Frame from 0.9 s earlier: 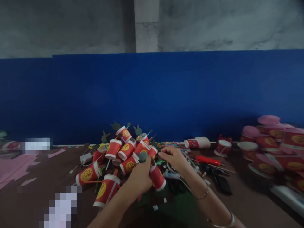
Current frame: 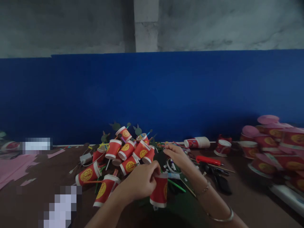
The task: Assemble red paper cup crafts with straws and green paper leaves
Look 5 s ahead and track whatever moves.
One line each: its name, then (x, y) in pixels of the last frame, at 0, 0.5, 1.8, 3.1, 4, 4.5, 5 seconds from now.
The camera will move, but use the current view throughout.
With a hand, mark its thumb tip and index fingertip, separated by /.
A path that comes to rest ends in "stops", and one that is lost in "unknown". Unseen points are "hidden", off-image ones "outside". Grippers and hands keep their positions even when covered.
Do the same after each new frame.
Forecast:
red paper cup with straws and green leaf: (160, 191) (161, 192) (161, 189) (153, 167) (157, 174) (160, 155) (156, 176)
left hand: (150, 180)/(159, 175) (150, 179)/(158, 174) (150, 177)/(157, 172) (141, 163)/(147, 159) (148, 169)/(156, 168) (143, 155)/(145, 151) (149, 151)/(150, 159)
right hand: (163, 150)/(167, 154) (165, 150)/(168, 153) (162, 152)/(163, 145) (164, 154)/(166, 164) (162, 151)/(163, 157) (173, 140)/(172, 146) (162, 151)/(163, 158)

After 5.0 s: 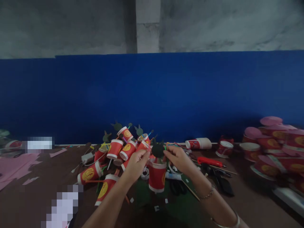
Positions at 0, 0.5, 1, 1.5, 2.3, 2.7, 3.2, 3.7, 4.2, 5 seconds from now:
red paper cup with straws and green leaf: (157, 177) (157, 180) (154, 184) (152, 185) (136, 187) (134, 182) stops
thin white tape roll: (174, 168) hidden hidden hidden hidden hidden hidden (175, 165) (177, 155) (166, 164)
left hand: (150, 151)/(152, 159) (151, 152)/(149, 163) (152, 156)/(148, 160) (148, 159)/(145, 162) (130, 161)/(128, 165) (134, 151)/(132, 145) (165, 177)/(165, 165) (163, 189)/(165, 179) (163, 187)/(165, 173) (159, 180)/(162, 170)
right hand: (163, 152)/(165, 159) (161, 154)/(163, 161) (158, 156)/(160, 162) (157, 158)/(157, 163) (169, 188)/(164, 187) (168, 182)/(164, 185) (166, 170)/(163, 172) (174, 169)/(173, 172) (177, 165)/(174, 164) (167, 174)/(162, 170)

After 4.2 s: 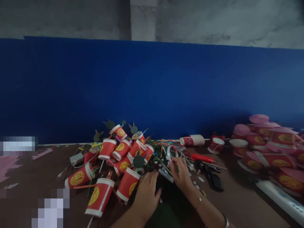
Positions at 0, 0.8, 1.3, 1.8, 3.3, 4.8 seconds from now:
thin white tape roll: (172, 155) (161, 165) (159, 167) (158, 170) (157, 170) hidden
left hand: (157, 186)/(159, 173) (153, 181)/(157, 171) (153, 177)/(157, 177) (154, 178)/(158, 180) (152, 178)/(157, 176) (169, 216)/(166, 212)
right hand: (172, 164)/(169, 163) (162, 174)/(157, 171) (160, 176)/(157, 177) (159, 177)/(159, 183) (161, 175)/(160, 178) (160, 182)/(158, 185)

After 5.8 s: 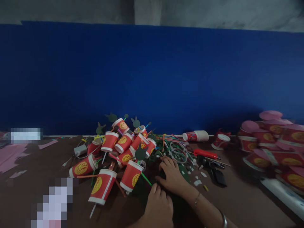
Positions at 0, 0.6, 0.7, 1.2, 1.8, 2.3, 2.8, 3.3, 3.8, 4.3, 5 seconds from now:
small white and blue cutter: hidden hidden hidden (167, 168) (167, 168) (170, 168) (170, 174) (169, 174) (170, 171) (171, 165) (166, 168)
left hand: (171, 207)/(166, 200) (168, 205)/(166, 199) (168, 202)/(166, 199) (162, 192)/(166, 191) (154, 171)/(159, 173) (152, 170)/(156, 171) (153, 170)/(157, 170) (154, 171)/(158, 172) (153, 170)/(156, 172) (153, 170)/(158, 172) (150, 168)/(154, 168)
right hand: (158, 177)/(160, 172) (158, 178)/(157, 177) (157, 179)/(157, 176) (159, 170)/(161, 173) (160, 167)/(161, 173) (163, 163)/(163, 166) (159, 169)/(156, 171) (160, 168)/(157, 170) (162, 167)/(160, 167) (167, 160)/(165, 165) (164, 170)/(161, 164)

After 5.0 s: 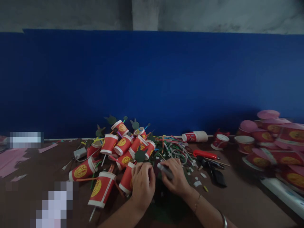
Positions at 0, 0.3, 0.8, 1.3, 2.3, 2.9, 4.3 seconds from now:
red paper cup with straws and green leaf: (127, 178) (127, 178) (127, 178) (127, 178) (127, 178) (132, 175) (147, 170)
left hand: (150, 170)/(153, 169) (150, 170)/(154, 170) (151, 171)/(154, 171) (154, 173)/(159, 172) (155, 171)/(159, 175) (133, 171)/(128, 160) (151, 172)/(138, 160)
right hand: (163, 172)/(160, 166) (162, 171)/(158, 166) (162, 169)/(158, 166) (161, 163)/(163, 172) (159, 170)/(160, 169) (160, 165)/(163, 165) (170, 156)/(174, 157)

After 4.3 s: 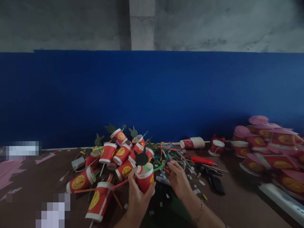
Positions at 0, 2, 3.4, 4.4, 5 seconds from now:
red paper cup with straws and green leaf: (145, 179) (152, 183) (153, 184) stops
left hand: (150, 180)/(137, 169) (156, 187)/(146, 171) (155, 189)/(147, 171) (158, 192)/(150, 173) (157, 192)/(151, 173)
right hand: (168, 163)/(171, 164) (167, 160)/(167, 162) (166, 161)/(164, 158) (163, 163)/(163, 160) (162, 165)/(164, 165)

